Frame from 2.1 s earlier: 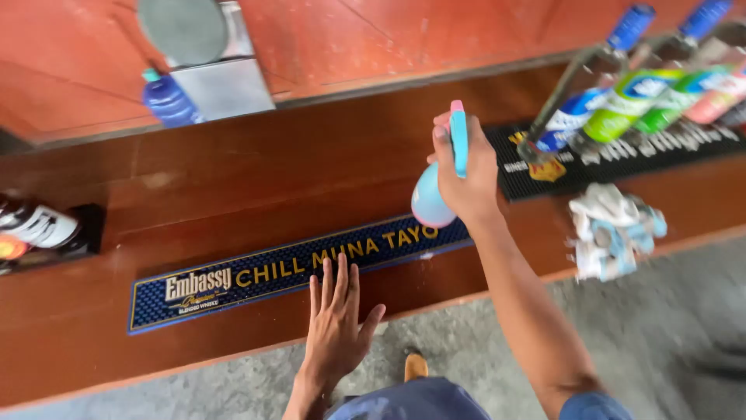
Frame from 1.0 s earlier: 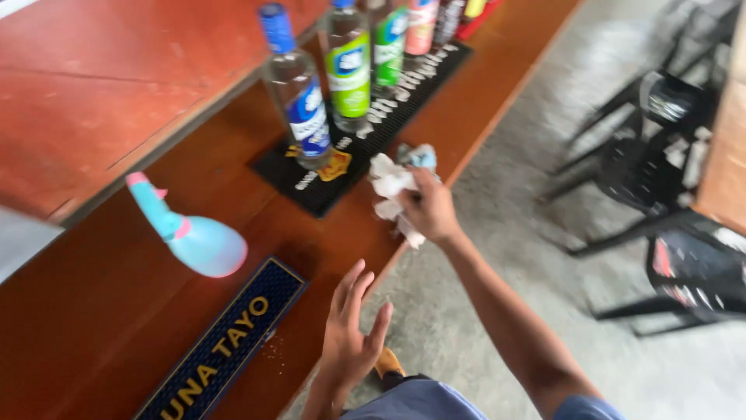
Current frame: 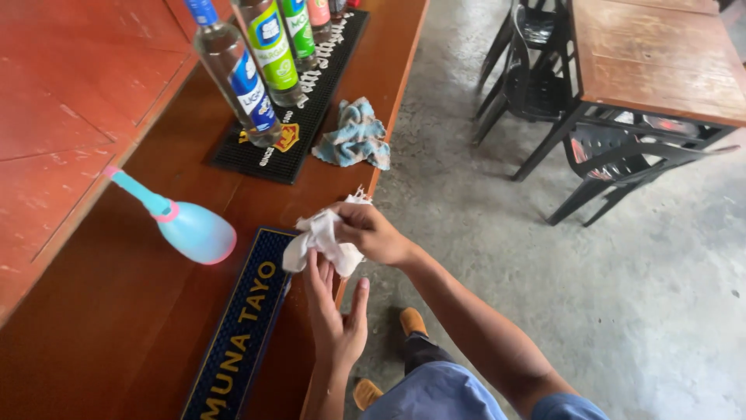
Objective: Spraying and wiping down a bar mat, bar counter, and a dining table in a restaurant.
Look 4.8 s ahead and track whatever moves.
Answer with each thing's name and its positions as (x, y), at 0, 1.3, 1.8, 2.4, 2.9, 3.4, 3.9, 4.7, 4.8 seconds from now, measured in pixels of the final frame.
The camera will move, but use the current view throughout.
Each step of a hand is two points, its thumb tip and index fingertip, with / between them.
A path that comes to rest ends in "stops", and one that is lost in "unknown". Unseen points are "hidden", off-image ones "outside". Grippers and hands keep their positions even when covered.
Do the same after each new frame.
white rag: (323, 239) (22, 356) stops
blue and grey striped cloth: (354, 136) (360, 329) (284, 328) (235, 323) (188, 391) (218, 371) outside outside outside
left hand: (366, 286)/(316, 249) (355, 363)/(350, 334) (221, 368)/(192, 357) outside outside outside outside outside outside
right hand: (335, 230)/(320, 226) (366, 258)/(365, 266) (280, 292)/(256, 255) (214, 372)/(191, 356) outside/(173, 380) (204, 410)/(187, 380) outside outside outside

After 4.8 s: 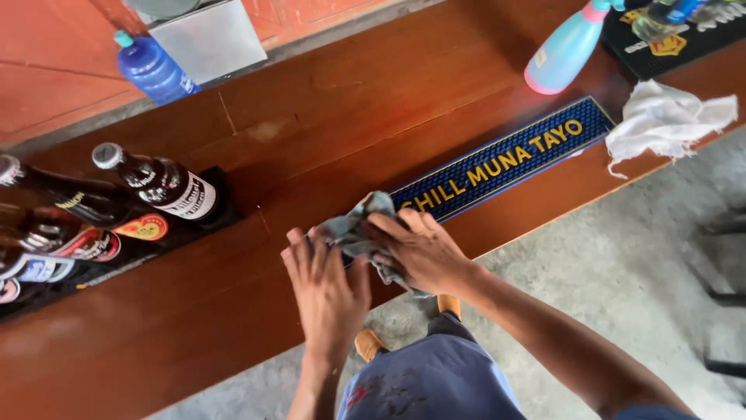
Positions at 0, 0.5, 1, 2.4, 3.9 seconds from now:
blue and grey striped cloth: (365, 236) (454, 182) (384, 194) (430, 233) (455, 223)
left hand: (363, 259)/(343, 255) (362, 248)/(316, 216) (362, 245)/(320, 196) (444, 308)/(393, 257) (440, 270)/(395, 226)
right hand: (380, 260)/(371, 232) (470, 183)/(475, 141) (349, 233)/(360, 216) (437, 272)/(423, 253) (439, 179)/(441, 162)

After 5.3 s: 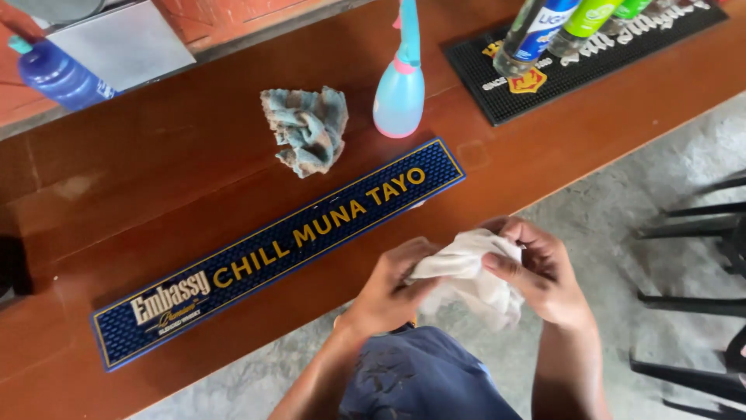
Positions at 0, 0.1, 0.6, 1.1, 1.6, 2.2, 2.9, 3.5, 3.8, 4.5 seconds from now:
white rag: (472, 273) (474, 270) (470, 243) (454, 201) (441, 176) (301, 232) (286, 220) (346, 229) (416, 200) (338, 240)
left hand: (448, 277)/(455, 265) (438, 276)/(441, 271) (488, 274)/(495, 250) (385, 233)/(385, 234) (249, 298)/(193, 296) (267, 290)/(223, 254) (243, 315)/(205, 283) (336, 258)/(316, 237) (334, 261)/(313, 246) (349, 278)/(326, 233)
right hand: (487, 265)/(505, 266) (504, 257)/(530, 262) (479, 274)/(475, 252) (468, 174)/(463, 154) (403, 230)/(387, 203) (291, 302)/(251, 286) (247, 272)/(221, 250) (352, 227)/(364, 219) (422, 192)/(433, 182) (342, 266)/(324, 259)

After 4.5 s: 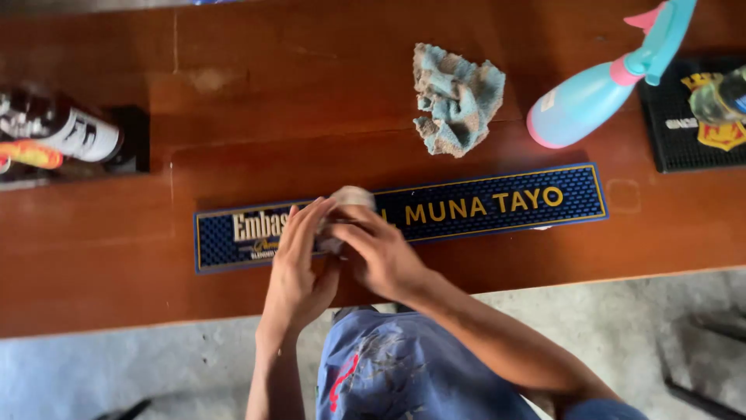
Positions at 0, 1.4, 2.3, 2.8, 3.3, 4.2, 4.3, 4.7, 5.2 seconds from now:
white rag: (345, 210) (471, 198) (513, 205) (474, 215) (324, 184) (276, 162) (308, 154) (489, 144) (566, 181)
left hand: (337, 256)/(332, 202) (481, 236)/(480, 182) (529, 230)/(540, 208) (436, 242)/(453, 232) (279, 220)/(298, 199) (283, 203)/(301, 168) (326, 190)/(354, 158) (526, 192)/(559, 158) (562, 184)/(587, 170)
right hand: (335, 241)/(318, 228) (488, 216)/(507, 171) (570, 240)/(572, 215) (464, 234)/(470, 204) (305, 199)/(307, 169) (305, 185)/(309, 179) (346, 168)/(357, 174) (543, 179)/(556, 181) (618, 192)/(624, 182)

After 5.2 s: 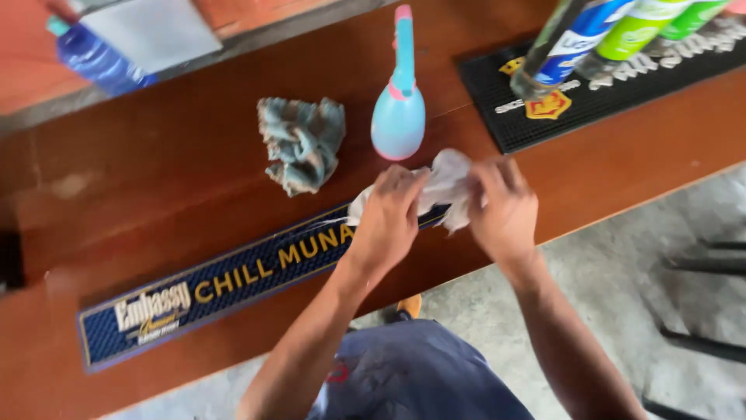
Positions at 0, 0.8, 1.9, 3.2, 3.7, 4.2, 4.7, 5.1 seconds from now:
light blue and pink spray bottle: (399, 112) (399, 112) (399, 112) (399, 112) (399, 112) (399, 112) (399, 112) (411, 154)
white rag: (429, 189) (299, 272) (192, 262) stops
long blue Embassy bar mat: (286, 265) (286, 265) (261, 225) (296, 288) (268, 374) (350, 384) (343, 391) (331, 400)
left hand: (416, 195)/(431, 178) (311, 275)/(319, 256) (185, 252)/(190, 241) (215, 342)/(199, 343) (245, 414)/(254, 344) (287, 385)/(339, 335) (286, 414)/(330, 348) outside/(321, 359)
right hand: (475, 186)/(471, 178) (378, 239)/(375, 240) (351, 200)/(330, 206) (390, 294)/(394, 280) outside/(361, 409) (427, 268)/(433, 248) (401, 140)/(437, 75) (388, 91)/(383, 71)

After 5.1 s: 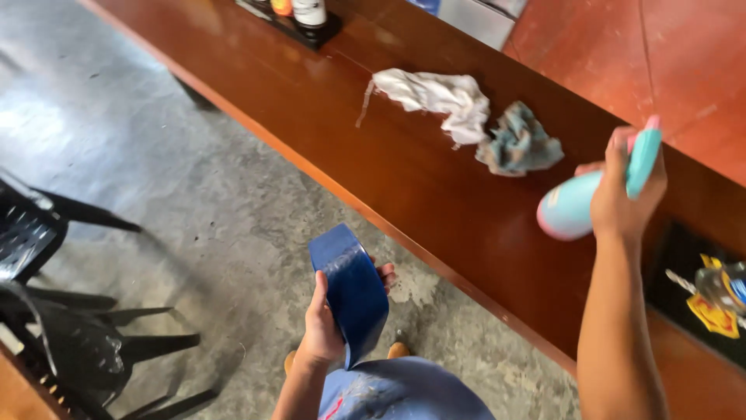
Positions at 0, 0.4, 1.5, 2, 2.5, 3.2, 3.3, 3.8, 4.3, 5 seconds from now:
light blue and pink spray bottle: (585, 198) (405, 333) (369, 374) (382, 370) (481, 281) (572, 221) (552, 207) stops
white rag: (438, 98) (438, 98) (438, 98) (438, 98) (438, 98) (438, 98) (438, 98) (381, 106) (408, 136) (408, 136)
blue and grey striped cloth: (519, 142) (519, 142) (519, 142) (519, 142) (519, 142) (519, 142) (519, 142) (519, 142) (471, 132) (409, 153)
long blue Embassy bar mat: (352, 292) (325, 297) (272, 274) (309, 286) (268, 246) (254, 209) (258, 201) (208, 172) (238, 167) (263, 184)
left hand: (317, 271)/(373, 263) (273, 280)/(332, 255) (225, 281)/(287, 248) (309, 297)/(322, 306) (257, 281)/(297, 226) (197, 252)/(275, 210) (200, 243)/(275, 207) (151, 197)/(230, 180) (199, 191)/(264, 175) (223, 190)/(285, 186)
right hand: (619, 141)/(628, 126) (388, 309)/(378, 285) (352, 352)/(341, 339) (362, 342)/(362, 333) (504, 253)/(508, 223) (594, 208)/(643, 186) (587, 217)/(641, 157) (416, 148)/(421, 138) (495, 180)/(515, 155) (463, 198)/(469, 180)

